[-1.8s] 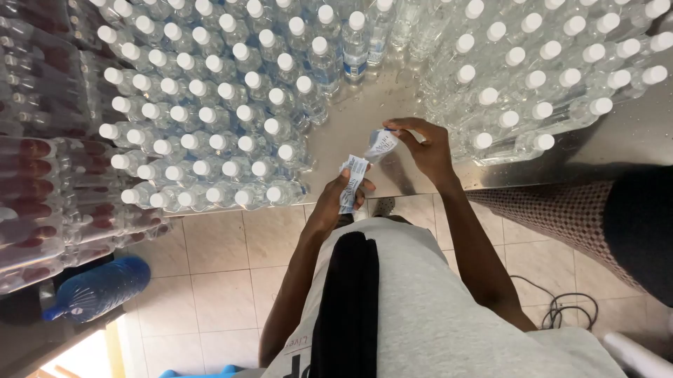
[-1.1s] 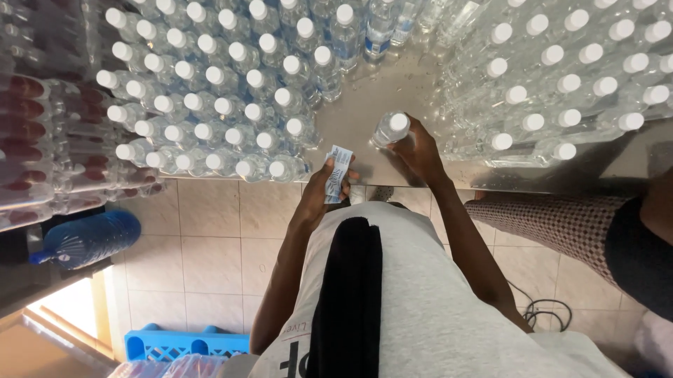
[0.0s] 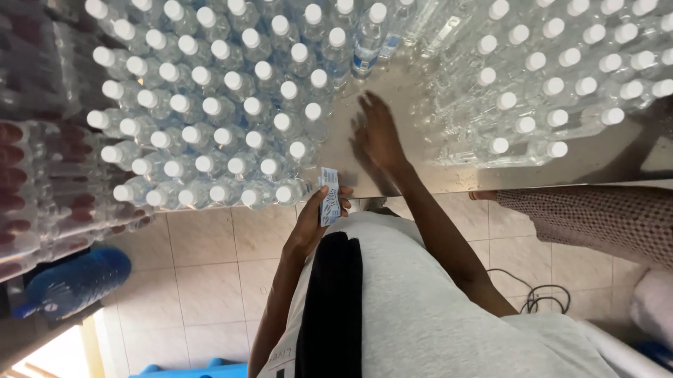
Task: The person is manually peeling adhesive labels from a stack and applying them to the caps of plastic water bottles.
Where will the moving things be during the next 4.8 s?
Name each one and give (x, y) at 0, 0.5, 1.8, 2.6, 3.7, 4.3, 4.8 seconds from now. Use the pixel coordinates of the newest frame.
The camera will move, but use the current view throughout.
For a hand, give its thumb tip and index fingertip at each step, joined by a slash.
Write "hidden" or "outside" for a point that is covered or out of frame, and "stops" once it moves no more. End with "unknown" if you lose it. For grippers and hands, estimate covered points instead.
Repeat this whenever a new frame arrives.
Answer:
clear water bottle with white cap: (469, 89) (451, 96) (380, 141) (380, 141) (370, 134) (346, 81) (346, 81)
thin stack of blue-white labels: (330, 195) (346, 187) (363, 181) (342, 182) (334, 190) (332, 191) (362, 174)
blue-white label: hidden hidden (392, 152) (379, 136) hidden hidden hidden
left hand: (323, 181)/(350, 185) (339, 175)/(364, 174) (361, 161)/(382, 177) (337, 164)/(357, 163) (327, 171)/(348, 170) (326, 181)/(344, 168) (368, 165)/(374, 162)
right hand: (359, 125)/(360, 95) (435, 110)/(447, 84) (399, 147)/(400, 134) (395, 132)/(388, 121) (361, 150)/(377, 120) (366, 118)/(373, 89) (404, 115)/(405, 87)

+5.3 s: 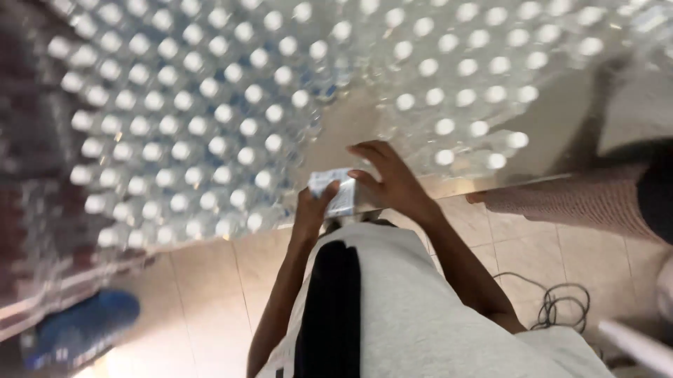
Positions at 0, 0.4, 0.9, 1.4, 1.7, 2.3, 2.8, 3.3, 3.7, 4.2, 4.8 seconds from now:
clear water bottle with white cap: (368, 168) (370, 160) (370, 160) (370, 160) (370, 160) (364, 158) (367, 158) (306, 141) stops
clear water bottle with white cap: hidden hidden hidden hidden hidden (399, 115) (399, 115) (399, 115) (391, 116) (362, 162) (359, 160)
thin stack of blue-white labels: (334, 192) (337, 190) (323, 194) (324, 194) (324, 194) (314, 204) (306, 212) (312, 214) (321, 203) (331, 201) (334, 195)
blue-white label: hidden (363, 193) (370, 160) (364, 154) (367, 158) hidden hidden hidden hidden hidden hidden
left hand: (343, 179)/(340, 188) (350, 193)/(351, 194) (324, 181)/(342, 181) (327, 182)/(341, 183) (325, 180)/(339, 182) (316, 192)/(331, 189) (307, 202)/(321, 199) (313, 209)/(326, 192) (331, 196)/(336, 195) (345, 196)/(346, 198) (331, 191)/(347, 183)
right hand: (351, 174)/(347, 149) (354, 191)/(347, 169) (372, 152)/(371, 144) (364, 173)/(371, 146) (360, 177)/(372, 141) (353, 179)/(370, 136) (357, 175)/(371, 151) (328, 148)/(337, 113) (396, 125)/(386, 101) (363, 171)/(354, 153) (361, 177)/(360, 169)

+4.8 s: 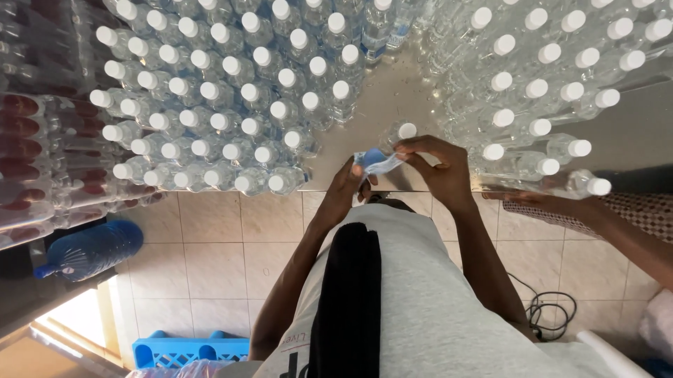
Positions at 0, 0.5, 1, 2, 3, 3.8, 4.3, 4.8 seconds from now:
clear water bottle with white cap: (400, 138) (400, 138) (400, 138) (400, 138) (393, 133) (325, 141) stops
clear water bottle with white cap: hidden hidden hidden hidden (479, 99) (478, 96) (404, 133) (391, 146)
thin stack of blue-white labels: (361, 170) (352, 168) (353, 166) (357, 166) (346, 172) (355, 169) hidden hidden
blue-white label: (380, 161) (412, 138) (415, 115) (406, 133) hidden hidden hidden hidden
blue-white label: hidden hidden hidden hidden hidden hidden (363, 168) (377, 175)
left hand: (359, 165)/(376, 159) (344, 157)/(364, 155) (348, 154)/(366, 153) (353, 155)/(371, 155) (340, 160)/(359, 159) (351, 169)/(358, 162) (358, 173)/(359, 156) (371, 180)/(373, 156)
right hand: (396, 157)/(397, 149) (418, 124)/(419, 118) (432, 124)/(438, 110) (405, 144)/(420, 134) (382, 148)/(397, 126) (475, 96)/(502, 69) (402, 128)/(415, 115) (385, 182)/(390, 145)

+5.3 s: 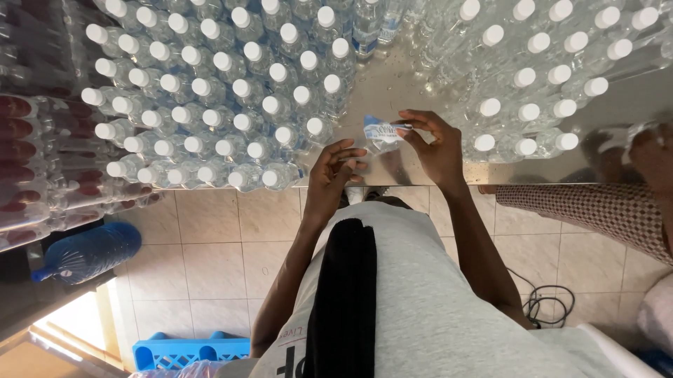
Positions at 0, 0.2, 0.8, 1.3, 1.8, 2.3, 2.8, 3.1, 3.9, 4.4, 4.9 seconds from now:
clear water bottle with white cap: (382, 138) (382, 138) (384, 138) (378, 136) (327, 160) (306, 163) (306, 163) (306, 163) (306, 163) hidden hidden
left hand: (352, 161)/(353, 140) (352, 160)/(354, 139) (346, 160)/(349, 143) (330, 172)/(335, 157) (325, 195)/(331, 190) (363, 173)/(371, 171) outside outside outside (437, 27)/(445, 8) outside
right hand: (398, 131)/(403, 111) (394, 144)/(397, 124) (381, 157)/(402, 116) (369, 155)/(385, 129) (327, 173)/(334, 146) (370, 172)/(372, 158) (468, 187)/(471, 179) (496, 174)/(499, 166) (510, 168)/(510, 165) (504, 194)/(507, 188) (384, 291)/(387, 283)

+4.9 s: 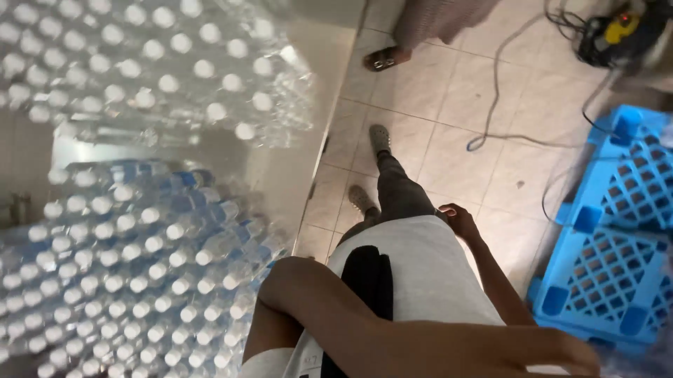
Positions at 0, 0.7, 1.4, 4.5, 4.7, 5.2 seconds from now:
left hand: (413, 288)/(422, 273) outside outside unknown
right hand: (442, 213)/(437, 205) outside outside outside outside outside

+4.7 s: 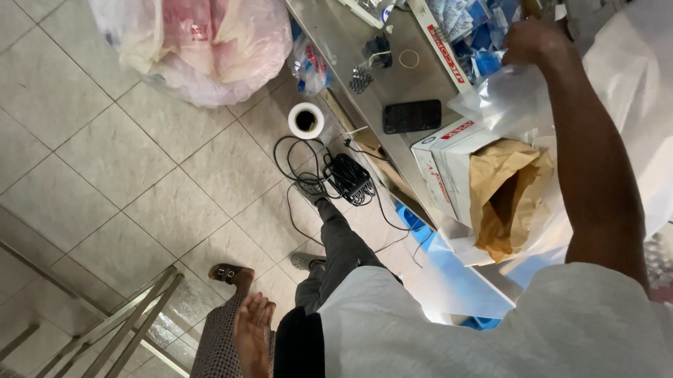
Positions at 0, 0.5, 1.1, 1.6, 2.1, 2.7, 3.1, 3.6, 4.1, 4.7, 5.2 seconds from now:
thick stack of blue-white labels: hidden (291, 224) (263, 264) (249, 285) (267, 262) (253, 328) (261, 352) (241, 353) (234, 356) (261, 375) (236, 365)
small bundle of blue-white labels: hidden hidden hidden hidden (432, 71) (260, 306) (253, 342) (252, 353) (253, 331) (263, 356) (271, 363)
left hand: (242, 308)/(251, 296) (290, 226)/(306, 194) (253, 260)/(261, 233) (239, 280)/(243, 264) (259, 254)/(269, 234) (207, 315)/(255, 307) (216, 342)/(263, 336) (241, 337)/(254, 332) (218, 351)/(242, 327) (271, 349)/(248, 354) (276, 369)/(271, 354)
right hand: (504, 63)/(511, 62) (320, 227)/(323, 220) (357, 172)/(364, 154) (480, 68)/(475, 53) (433, 84)/(435, 72) (263, 329)/(253, 293) (252, 362)/(242, 322) (257, 363)/(255, 345) (249, 328)/(251, 324) (264, 364)/(266, 364) outside/(266, 356)

